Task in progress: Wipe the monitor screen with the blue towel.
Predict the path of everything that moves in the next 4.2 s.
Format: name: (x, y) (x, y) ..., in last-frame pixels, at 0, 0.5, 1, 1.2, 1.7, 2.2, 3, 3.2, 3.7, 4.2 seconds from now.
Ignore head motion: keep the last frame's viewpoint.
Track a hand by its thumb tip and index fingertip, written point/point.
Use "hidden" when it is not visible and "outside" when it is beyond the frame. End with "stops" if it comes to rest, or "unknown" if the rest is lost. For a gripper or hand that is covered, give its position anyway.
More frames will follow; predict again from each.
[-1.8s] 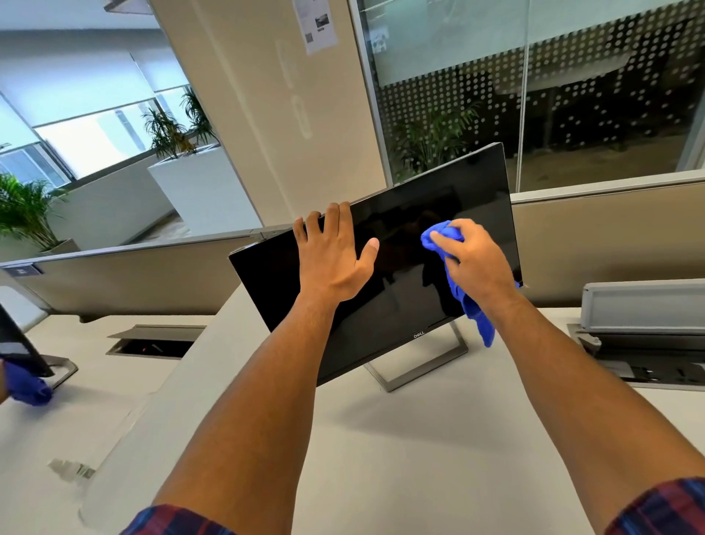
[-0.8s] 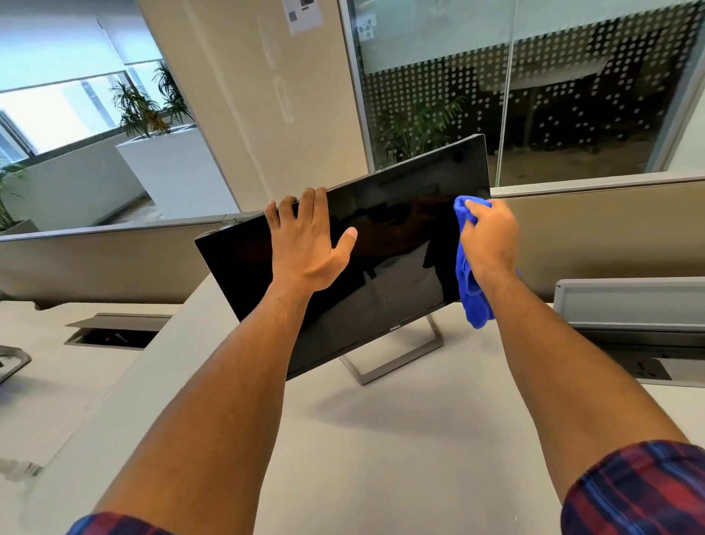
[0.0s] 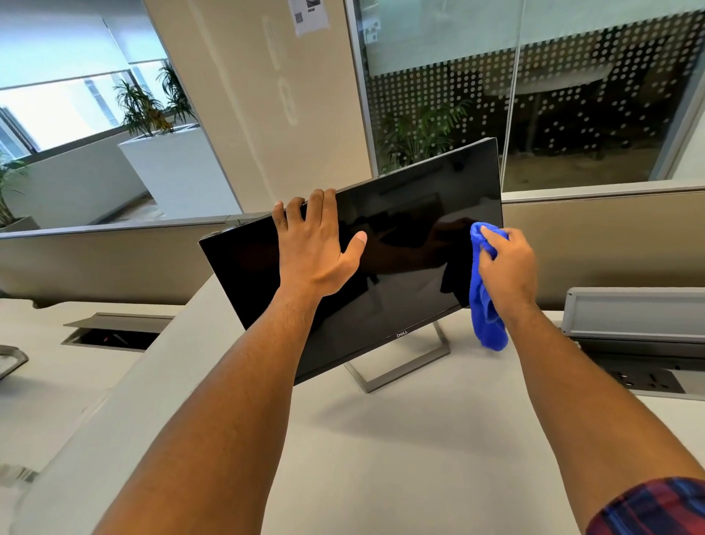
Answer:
blue towel: (484, 287) (457, 307) (406, 305) (384, 293) (342, 311) (335, 321) (325, 343) (329, 352) (329, 339) (364, 323)
left hand: (361, 233)/(328, 197) (361, 234)/(327, 195) (353, 238)/(325, 189) (339, 240)/(320, 193) (269, 253)/(251, 218) (256, 246)/(247, 216) (253, 248)/(244, 218) (254, 251)/(245, 218) (258, 254)/(246, 220) (302, 249)/(271, 221)
right hand: (483, 248)/(489, 232) (450, 276)/(458, 257) (395, 285)/(402, 262) (375, 297)/(378, 267) (338, 312)/(332, 285) (301, 321)/(295, 295) (281, 350)/(262, 324) (291, 367)/(269, 348) (325, 337)/(319, 318) (356, 333)/(348, 322)

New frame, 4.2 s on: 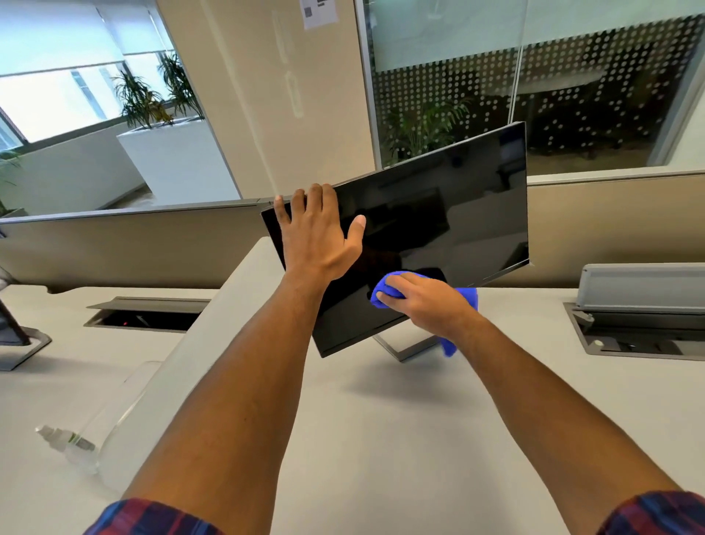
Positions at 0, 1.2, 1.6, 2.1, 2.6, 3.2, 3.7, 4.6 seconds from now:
blue towel: (405, 291) (514, 257) (519, 263) (471, 280) (411, 280) (371, 311) (332, 312) (387, 307)
left hand: (360, 216)/(328, 193) (386, 211)/(349, 187) (385, 210)/(350, 186) (384, 211)/(348, 186) (383, 210)/(348, 180) (334, 227)/(316, 187) (321, 229)/(308, 186) (336, 237)/(312, 190)
right hand: (397, 300)/(390, 290) (516, 209)/(521, 199) (529, 218)/(534, 211) (477, 238)/(482, 225) (405, 276)/(412, 252) (361, 309)/(363, 276) (326, 327)/(315, 297) (394, 314)/(375, 296)

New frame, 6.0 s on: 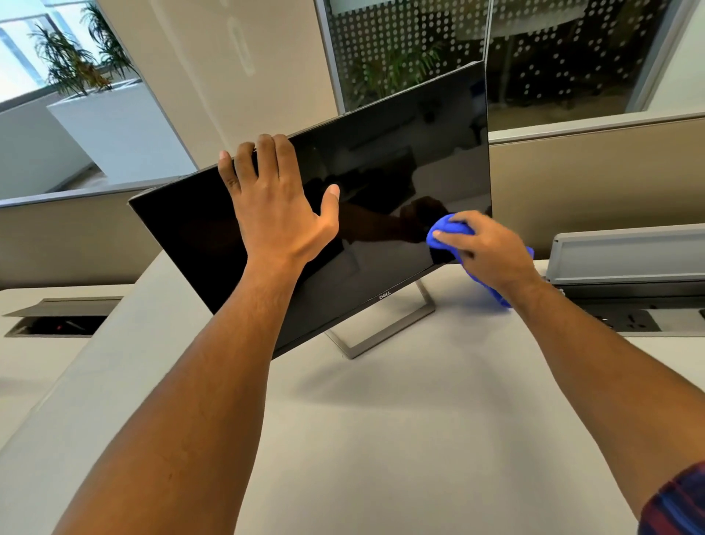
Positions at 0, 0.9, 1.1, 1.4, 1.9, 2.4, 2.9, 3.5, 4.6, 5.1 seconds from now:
blue towel: (460, 245) (474, 256) (463, 261) (438, 269) (381, 297) (341, 327) (343, 360) (314, 362) (346, 369) (368, 348)
left hand: (333, 185)/(281, 150) (329, 187)/(278, 147) (328, 188)/(278, 147) (326, 193)/(277, 143) (295, 204)/(264, 136) (239, 237)/(199, 165) (235, 237)/(195, 164) (244, 236)/(196, 169) (245, 234)/(198, 173) (249, 235)/(201, 173)
right hand: (461, 248)/(446, 229) (466, 261)/(460, 242) (457, 264)/(455, 243) (428, 279)/(428, 256) (370, 308)/(367, 284) (324, 335)/(315, 309) (282, 353)/(267, 333) (289, 365)/(271, 341) (302, 367)/(278, 351) (334, 352)/(311, 338)

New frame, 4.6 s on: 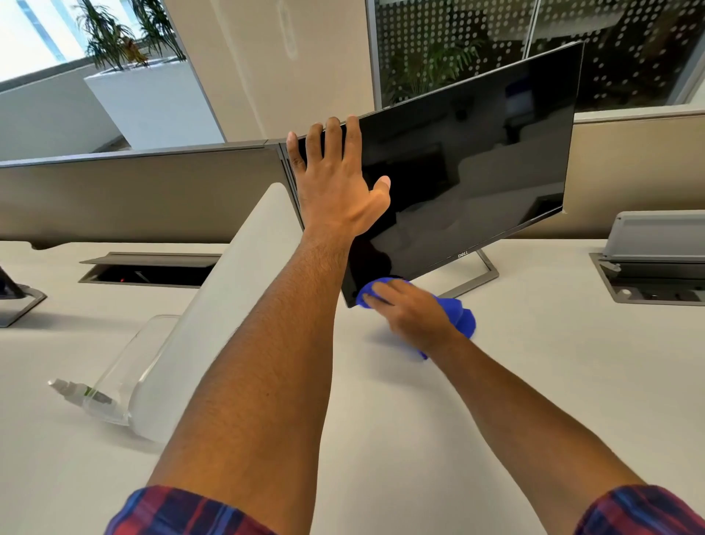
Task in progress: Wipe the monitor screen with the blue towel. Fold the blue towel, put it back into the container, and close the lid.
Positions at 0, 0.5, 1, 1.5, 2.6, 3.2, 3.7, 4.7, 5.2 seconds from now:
blue towel: (435, 311) (454, 295) (504, 281) (546, 271) (540, 266) (569, 247) (511, 278) (413, 348) (502, 405)
left hand: (383, 175)/(348, 119) (385, 176)/(349, 120) (436, 159)/(399, 100) (472, 145)/(420, 98) (462, 140)/(420, 99) (459, 142)/(418, 98) (456, 148)/(419, 97) (428, 218)/(411, 205) (511, 386)/(501, 382)
right hand: (392, 308)/(374, 293) (419, 299)/(400, 284) (458, 286)/(444, 269) (480, 265)/(471, 249) (511, 256)/(498, 238) (571, 223)/(565, 208) (498, 243)/(503, 234) (397, 318)/(393, 292) (501, 315)/(492, 296)

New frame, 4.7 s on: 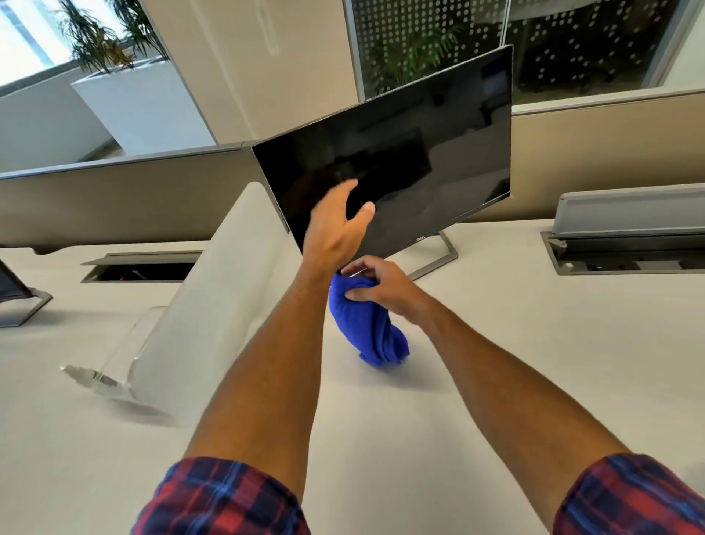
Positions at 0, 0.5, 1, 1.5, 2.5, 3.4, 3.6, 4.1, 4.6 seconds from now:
blue towel: (366, 320) (436, 373) (510, 439) (530, 462) (593, 385) outside outside outside outside
left hand: (370, 209)/(360, 198) (443, 346)/(442, 345) (491, 391)/(467, 388) (472, 423)/(471, 433) (518, 342)/(507, 343) outside outside outside outside
right hand: (351, 296)/(348, 274) (437, 288)/(430, 273) (504, 375)/(507, 355) (523, 416)/(513, 393) (547, 330)/(578, 308) outside outside outside outside

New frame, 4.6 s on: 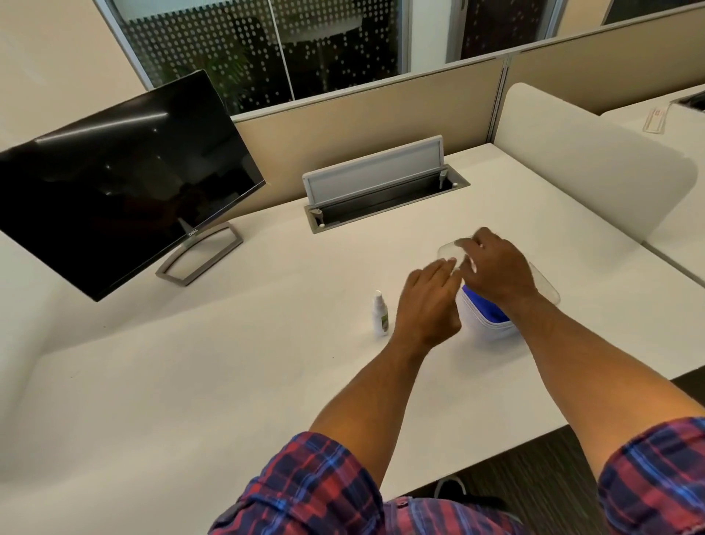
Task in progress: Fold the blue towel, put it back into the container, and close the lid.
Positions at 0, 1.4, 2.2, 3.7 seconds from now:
small white spray bottle: (380, 314) (356, 300) (331, 299) (459, 256)
small clear bottle cap: hidden (368, 278) (332, 281) (464, 235)
left hand: (446, 302)/(453, 268) (358, 310)/(352, 304) (337, 301)/(329, 298) (465, 340)/(473, 296)
right hand: (465, 257)/(462, 244) (370, 273)/(367, 268) (340, 278)/(331, 275) (460, 233)/(466, 231)

